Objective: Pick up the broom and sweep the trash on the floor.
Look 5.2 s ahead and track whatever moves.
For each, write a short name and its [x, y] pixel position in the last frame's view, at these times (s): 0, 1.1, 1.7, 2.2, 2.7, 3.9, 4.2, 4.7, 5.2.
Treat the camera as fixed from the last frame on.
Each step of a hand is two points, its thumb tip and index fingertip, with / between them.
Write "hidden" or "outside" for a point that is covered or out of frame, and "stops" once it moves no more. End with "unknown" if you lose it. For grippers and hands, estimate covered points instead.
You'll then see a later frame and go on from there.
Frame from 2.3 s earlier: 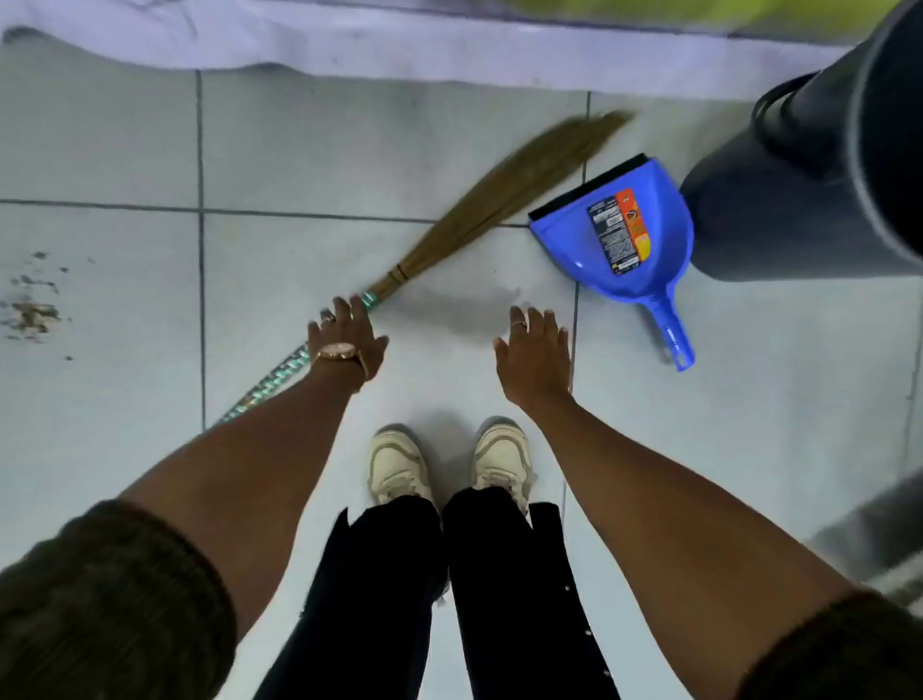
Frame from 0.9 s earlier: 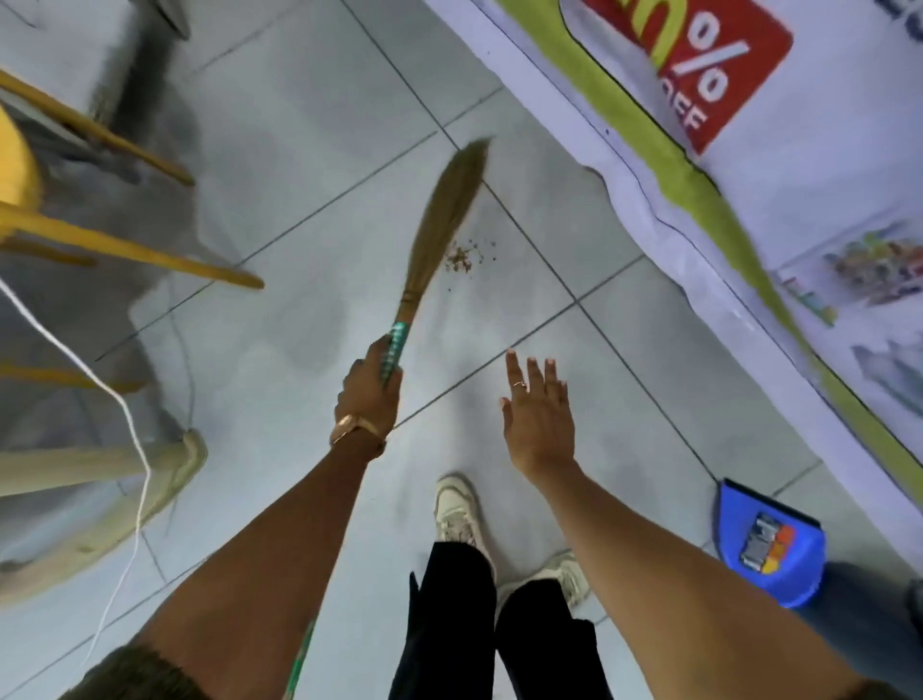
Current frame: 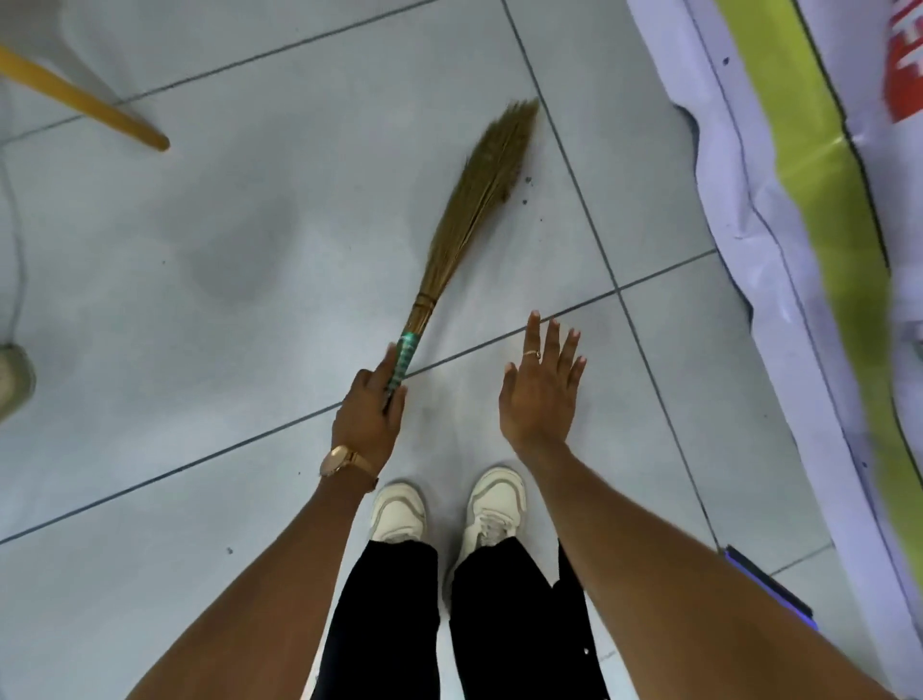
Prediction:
grass broom with green handle: [424, 305] [466, 294] [428, 437] [417, 293] [283, 404] [416, 223] [430, 218] [398, 282] [637, 487]
small pile of brown crumbs: [508, 192] [492, 198] stops
left hand: [403, 388]/[389, 345] [437, 360]/[448, 319] [369, 523]/[402, 466] [373, 366]/[388, 317] [282, 494]/[261, 428] [406, 280]/[397, 221] [409, 265]/[419, 212] [326, 371]/[362, 289] [548, 601]/[545, 528]
right hand: [516, 361]/[544, 313] [529, 344]/[548, 317] [505, 374]/[530, 340] [462, 356]/[489, 324] [448, 395]/[510, 349] [538, 376]/[591, 325] [542, 377]/[592, 321] [557, 454]/[632, 389] outside/[808, 670]

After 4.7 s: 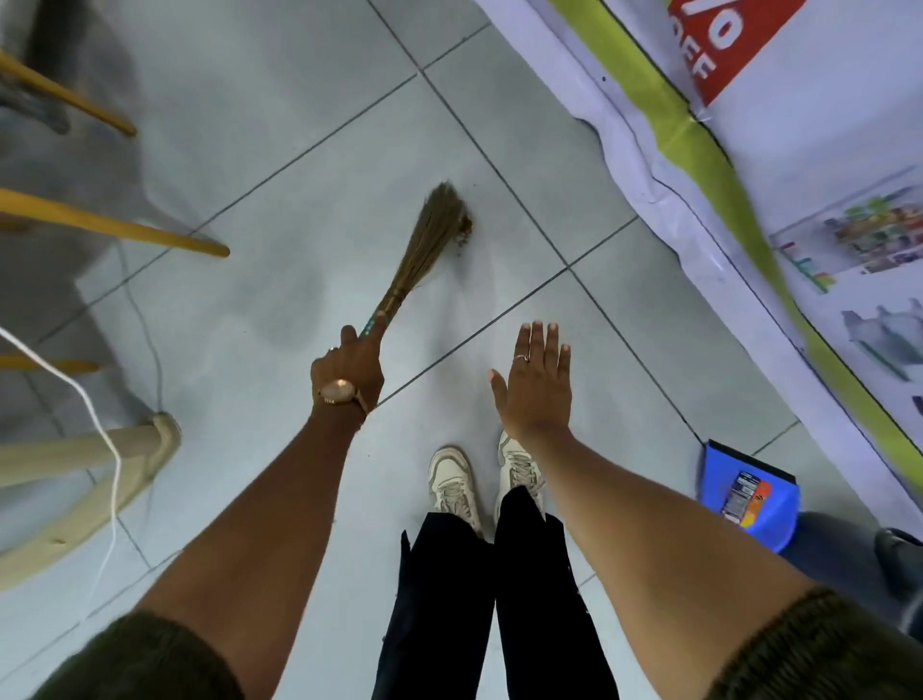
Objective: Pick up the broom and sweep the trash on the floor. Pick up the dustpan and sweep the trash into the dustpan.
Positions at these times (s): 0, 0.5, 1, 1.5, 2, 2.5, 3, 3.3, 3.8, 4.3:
grass broom with green handle: [392, 299] [544, 374] [649, 453] [628, 457] [650, 444] [522, 373] [382, 301] [401, 294] [421, 319] [416, 337]
blue plastic dustpan: [747, 501] [747, 501] [747, 501] [743, 501] [716, 487] [650, 388] [526, 318] [506, 298] [495, 283] [522, 285]
small pile of brown crumbs: [464, 228] [464, 228] [464, 228] [464, 228] [464, 228] [464, 228] [464, 228] [464, 228] [487, 243] [515, 260]
left hand: [368, 353]/[376, 307] [510, 444]/[502, 409] [622, 488]/[602, 472] [596, 493]/[592, 475] [649, 468]/[616, 481] [524, 403]/[508, 401] [383, 309]/[375, 295] [405, 299]/[391, 277] [419, 321]/[418, 302] [413, 338]/[416, 314]
right hand: [496, 367]/[531, 323] [668, 486]/[691, 465] [725, 579]/[762, 580] [719, 562]/[746, 570] [711, 550]/[727, 557] [696, 502]/[706, 477] [557, 350]/[571, 346] [530, 331]/[540, 332] [521, 324]/[530, 321] [552, 332]/[557, 324]

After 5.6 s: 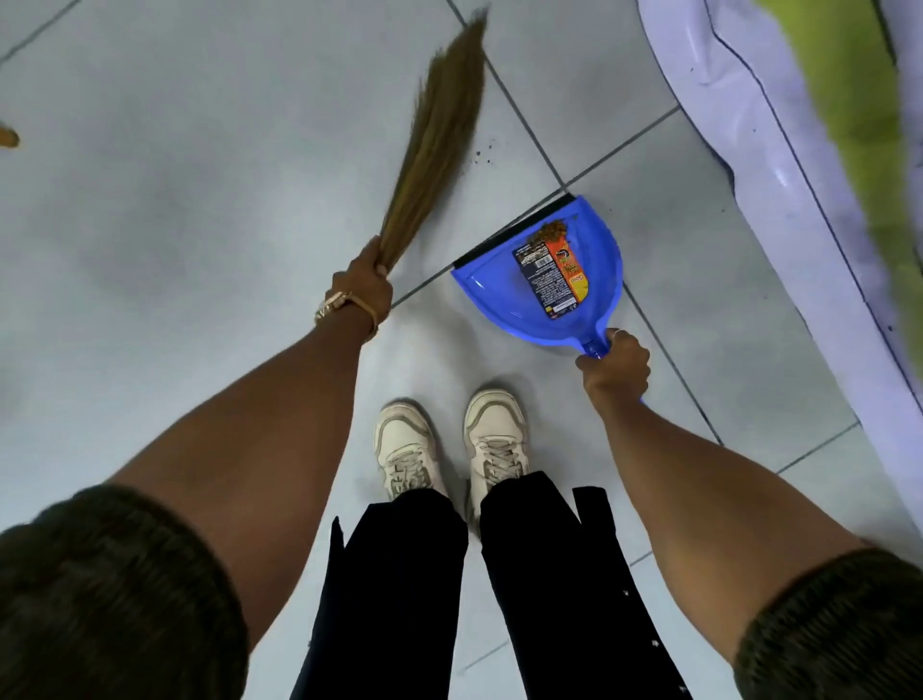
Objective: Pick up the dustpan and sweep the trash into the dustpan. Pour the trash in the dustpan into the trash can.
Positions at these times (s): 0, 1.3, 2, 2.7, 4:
grass broom with green handle: [381, 268] [383, 408] [440, 337] [367, 465] outside
blue plastic dustpan: [549, 276] [549, 300] [574, 289] [783, 400] outside
small pile of brown crumbs: [548, 232] [541, 253] [572, 245] [800, 301] hidden
left hand: [377, 268]/[374, 239] [380, 404]/[390, 367] [438, 339]/[444, 302] [377, 475]/[399, 356] outside
right hand: [584, 362]/[597, 352] [584, 387]/[596, 369] [573, 375]/[608, 359] [747, 602]/[770, 566] outside

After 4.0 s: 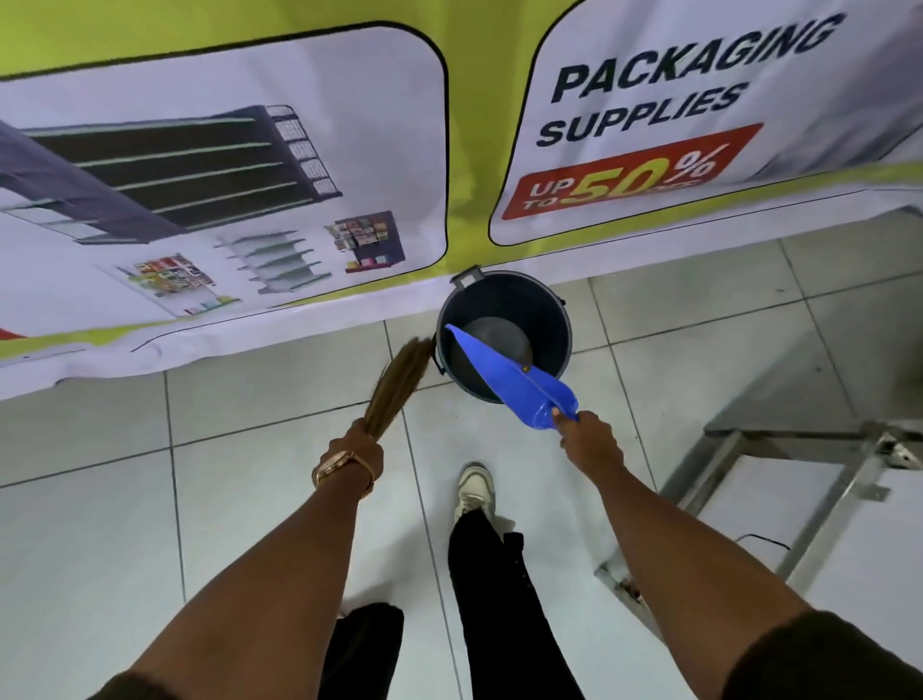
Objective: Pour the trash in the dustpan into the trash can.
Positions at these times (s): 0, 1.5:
grass broom with green handle: [368, 434] [219, 490]
blue plastic dustpan: [519, 382] [357, 413]
left hand: [365, 439]/[365, 422] [219, 492]/[210, 497]
right hand: [555, 407]/[564, 434] [381, 484]/[397, 468]

